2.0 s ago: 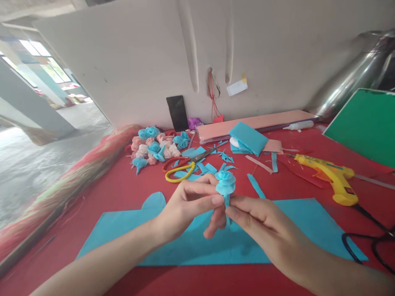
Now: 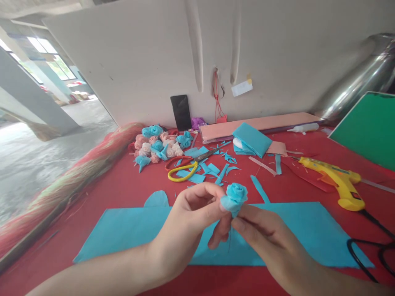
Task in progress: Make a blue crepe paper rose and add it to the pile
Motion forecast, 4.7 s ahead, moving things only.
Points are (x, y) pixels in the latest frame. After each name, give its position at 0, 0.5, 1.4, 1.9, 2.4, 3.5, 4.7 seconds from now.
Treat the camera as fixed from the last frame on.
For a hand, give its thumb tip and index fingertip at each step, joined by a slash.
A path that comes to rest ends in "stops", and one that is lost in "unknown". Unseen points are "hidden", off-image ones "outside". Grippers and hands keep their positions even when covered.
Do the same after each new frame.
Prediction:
blue crepe paper rose on a wire stem: (235, 200) (234, 205) (231, 226) (240, 192) (236, 200) (237, 204) (238, 209)
left hand: (232, 196)/(228, 211) (238, 210)/(230, 212) (248, 234)/(234, 226) (235, 205)/(231, 203) (227, 197)/(230, 223) (240, 216)/(241, 231) (245, 221)/(237, 221)
right hand: (225, 215)/(212, 245) (229, 225)/(212, 231) (241, 239)/(219, 234) (233, 214)/(221, 235) (235, 221)/(224, 244) (237, 224)/(219, 224) (243, 224)/(222, 214)

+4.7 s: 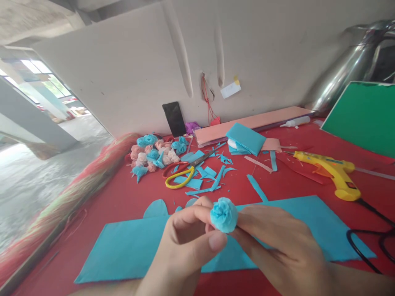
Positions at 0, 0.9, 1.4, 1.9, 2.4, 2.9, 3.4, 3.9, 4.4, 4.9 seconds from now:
blue crepe paper rose on a wire stem: (224, 215) (230, 223) (219, 261) (213, 239) (213, 236) (208, 238) (206, 241) (211, 246) (208, 255) (210, 249)
left hand: (228, 228)/(223, 228) (218, 232)/(222, 237) unknown
right hand: (232, 230)/(210, 222) (231, 228)/(222, 232) (240, 229)/(224, 241) (231, 235)/(235, 264) (233, 255)/outside (231, 255)/(236, 295) (231, 264)/outside (227, 254)/outside (229, 261)/(235, 289) (229, 254)/outside

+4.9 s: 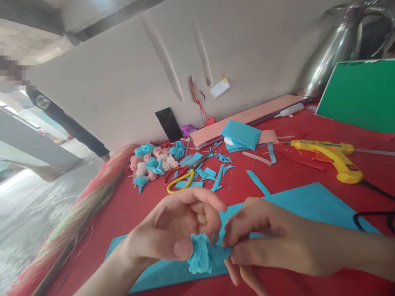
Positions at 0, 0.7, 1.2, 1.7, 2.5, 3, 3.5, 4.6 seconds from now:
blue crepe paper rose on a wire stem: (204, 254) (208, 272) (204, 252) (200, 245) (212, 201) (215, 217) (217, 270) (218, 276)
left hand: (192, 261)/(226, 215) (196, 292)/(240, 227) (200, 262)/(235, 224) (202, 241)/(239, 244) (218, 214)/(225, 223) (216, 221)/(228, 235) (206, 251)/(236, 264) (213, 243)/(217, 259)
right hand: (227, 256)/outside (235, 272)/outside (238, 259)/outside (232, 258)/(228, 270) (215, 217)/(202, 239) (219, 237)/(212, 254) (235, 237)/(221, 238) (233, 242)/(224, 248)

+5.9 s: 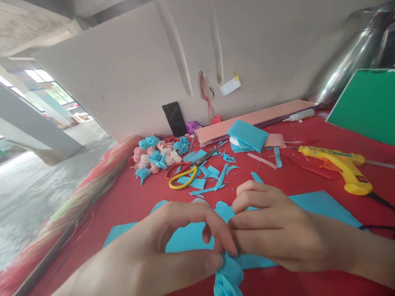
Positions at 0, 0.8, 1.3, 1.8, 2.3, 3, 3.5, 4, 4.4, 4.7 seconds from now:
blue crepe paper rose on a wire stem: (228, 276) (228, 260) (221, 257) (218, 263) (217, 265) (210, 239) (221, 219) (219, 204) (221, 203) (227, 211)
left hand: (222, 261)/(231, 260) (231, 235)/(225, 239) (218, 234)/(219, 245) (221, 238)/(231, 253) (223, 252)/(226, 262) (196, 250)/(216, 252) (229, 236)/(234, 202) (231, 217)/(229, 235) (230, 214)/(234, 233) (234, 220)/(243, 231)
right hand: (252, 248)/(228, 252) (246, 234)/(237, 248) (240, 240)/(245, 262) (240, 248)/(246, 283) (231, 258)/outside (234, 248)/(254, 281) (229, 220)/(246, 253) (229, 214)/(235, 247) (223, 224)/(226, 246) (233, 221)/(227, 238)

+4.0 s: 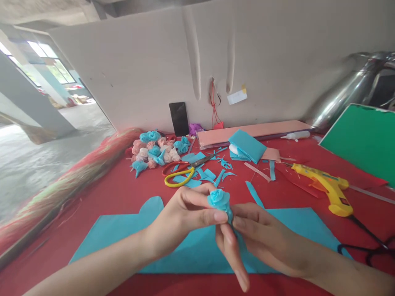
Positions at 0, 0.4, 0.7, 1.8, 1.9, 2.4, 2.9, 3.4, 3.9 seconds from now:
blue crepe paper rose on a wire stem: (220, 203) (220, 203) (226, 211) (228, 207) (228, 214) (225, 213) (234, 213) (242, 231) (240, 251)
left hand: (231, 216)/(227, 232) (228, 214)/(231, 232) (231, 220)/(240, 230) (229, 229)/(237, 234) (229, 232)/(236, 241) (230, 227)/(230, 236) (233, 224)/(242, 221) (233, 230)/(247, 216) (233, 241)/(247, 243)
right hand: (229, 214)/(231, 245) (220, 223)/(219, 244) (231, 221)/(223, 237) (221, 228)/(225, 267) (225, 233)/(227, 277) (221, 234)/(216, 259) (233, 218)/(219, 227) (234, 229)/(216, 234) (233, 238)/(218, 233)

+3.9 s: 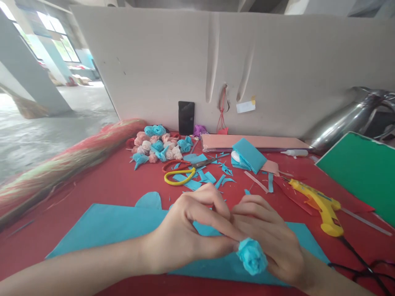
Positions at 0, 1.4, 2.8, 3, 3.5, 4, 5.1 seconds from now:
blue crepe paper rose on a wire stem: (252, 256) (250, 241) (251, 258) (248, 261) (242, 263) (260, 237) (240, 223)
left hand: (243, 246)/(263, 248) (240, 224)/(242, 235) (244, 237)/(248, 242) (244, 240)/(249, 245) (243, 235)/(246, 254) (234, 207)/(242, 227) (250, 231)/(242, 230)
right hand: (246, 243)/(226, 235) (245, 228)/(225, 221) (241, 235)/(227, 226) (238, 234)/(228, 228) (243, 236)/(230, 234) (252, 229)/(229, 219) (247, 228)/(232, 235)

